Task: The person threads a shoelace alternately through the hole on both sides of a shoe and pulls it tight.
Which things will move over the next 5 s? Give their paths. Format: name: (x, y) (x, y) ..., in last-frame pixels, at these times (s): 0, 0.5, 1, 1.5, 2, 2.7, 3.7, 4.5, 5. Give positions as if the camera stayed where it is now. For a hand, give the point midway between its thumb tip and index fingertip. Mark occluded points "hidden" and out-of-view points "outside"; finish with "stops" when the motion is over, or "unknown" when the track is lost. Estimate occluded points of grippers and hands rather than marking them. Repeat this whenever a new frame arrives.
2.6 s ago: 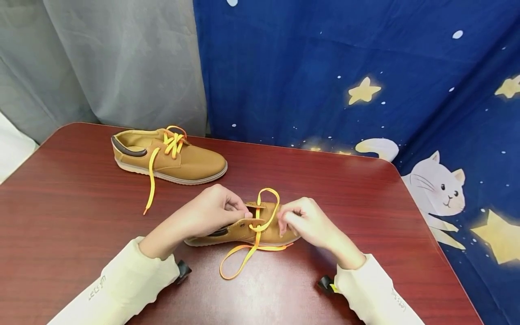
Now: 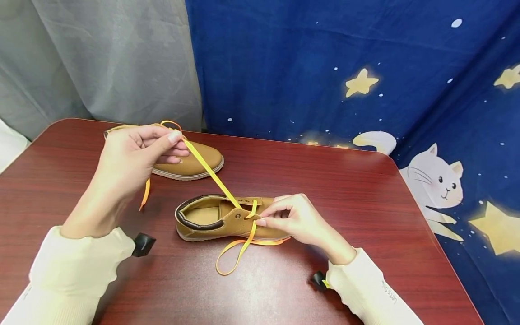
yellow-orange shoelace: (249, 216) (251, 214) (252, 220) (253, 222) (254, 224) (254, 227) stops
left hand: (180, 137) (187, 149) (209, 168) (221, 183) (224, 189) (225, 191) (226, 191) (238, 204) (240, 202)
right hand: (254, 224) (254, 222) (266, 244) (263, 253) (271, 250) (282, 258) (268, 268) (263, 238) (254, 217)

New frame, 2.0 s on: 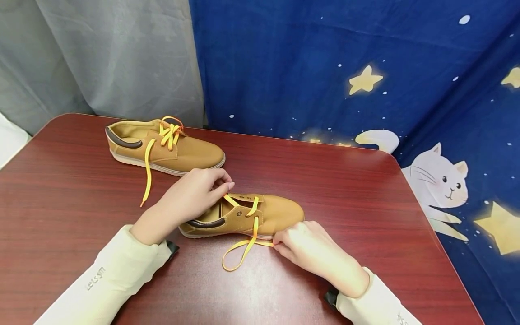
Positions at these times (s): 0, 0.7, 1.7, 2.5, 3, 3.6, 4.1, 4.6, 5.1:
yellow-orange shoelace: (256, 222) (256, 226) (256, 228) (257, 230) (257, 229) (241, 208) (241, 208) (248, 210) (250, 209)
left hand: (226, 187) (227, 189) (228, 189) (240, 202) (242, 201) (240, 198) stops
right hand: (272, 249) (284, 257) (270, 267) (265, 237) (257, 215) (242, 187) (248, 179) (251, 174) (252, 173)

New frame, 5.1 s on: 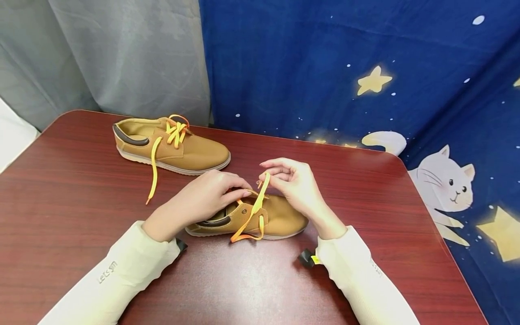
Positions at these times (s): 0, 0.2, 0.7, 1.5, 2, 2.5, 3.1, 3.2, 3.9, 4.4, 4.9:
left hand: (246, 194) (245, 194) (246, 194) (249, 199) (249, 197) (245, 196) (241, 205) (245, 203) (247, 202) (246, 203) (232, 209)
right hand: (258, 172) (256, 176) (253, 180) (254, 184) (254, 183) (252, 185) (250, 191) (250, 191) (250, 192) (249, 192) (253, 203)

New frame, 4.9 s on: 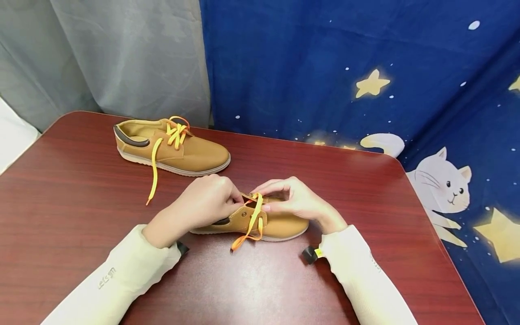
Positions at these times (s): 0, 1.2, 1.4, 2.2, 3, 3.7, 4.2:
yellow-orange shoelace: (256, 213) (248, 213) (247, 212) (243, 203) (217, 206) (211, 209) (208, 210)
left hand: (232, 209) (202, 206) (200, 200) (161, 206) (110, 231) (86, 243) (76, 252)

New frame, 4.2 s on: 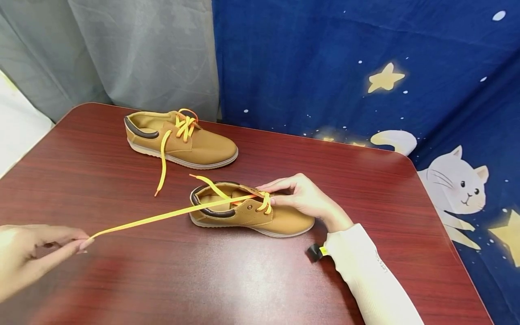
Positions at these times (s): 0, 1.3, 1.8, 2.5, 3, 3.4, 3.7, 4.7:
yellow-orange shoelace: (215, 204) (233, 204) (244, 182) (251, 186) (251, 187) (250, 187) (250, 188) (249, 200)
left hand: (87, 240) (211, 196) (241, 187) (245, 197) (245, 199) (245, 199) (244, 198) (243, 211)
right hand: (258, 198) (258, 199) (264, 195) (254, 206) (254, 207) (254, 207) (253, 207) (252, 210)

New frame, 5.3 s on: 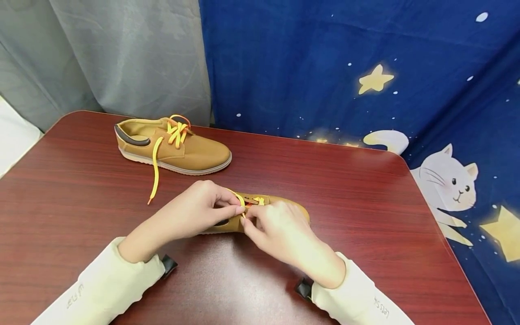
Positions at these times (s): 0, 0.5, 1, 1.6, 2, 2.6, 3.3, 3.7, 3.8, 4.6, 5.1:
yellow-orange shoelace: (242, 204) (241, 206) (243, 219) (241, 224) (240, 229) (241, 231) (242, 225) stops
left hand: (236, 215) (235, 215) (235, 214) (235, 213) (235, 213) (236, 213) (222, 196) (210, 184) (212, 187) (219, 191) (222, 179)
right hand: (246, 226) (246, 230) (247, 252) (244, 299) outside outside (251, 302) (256, 283) (255, 280) (263, 203) (260, 199)

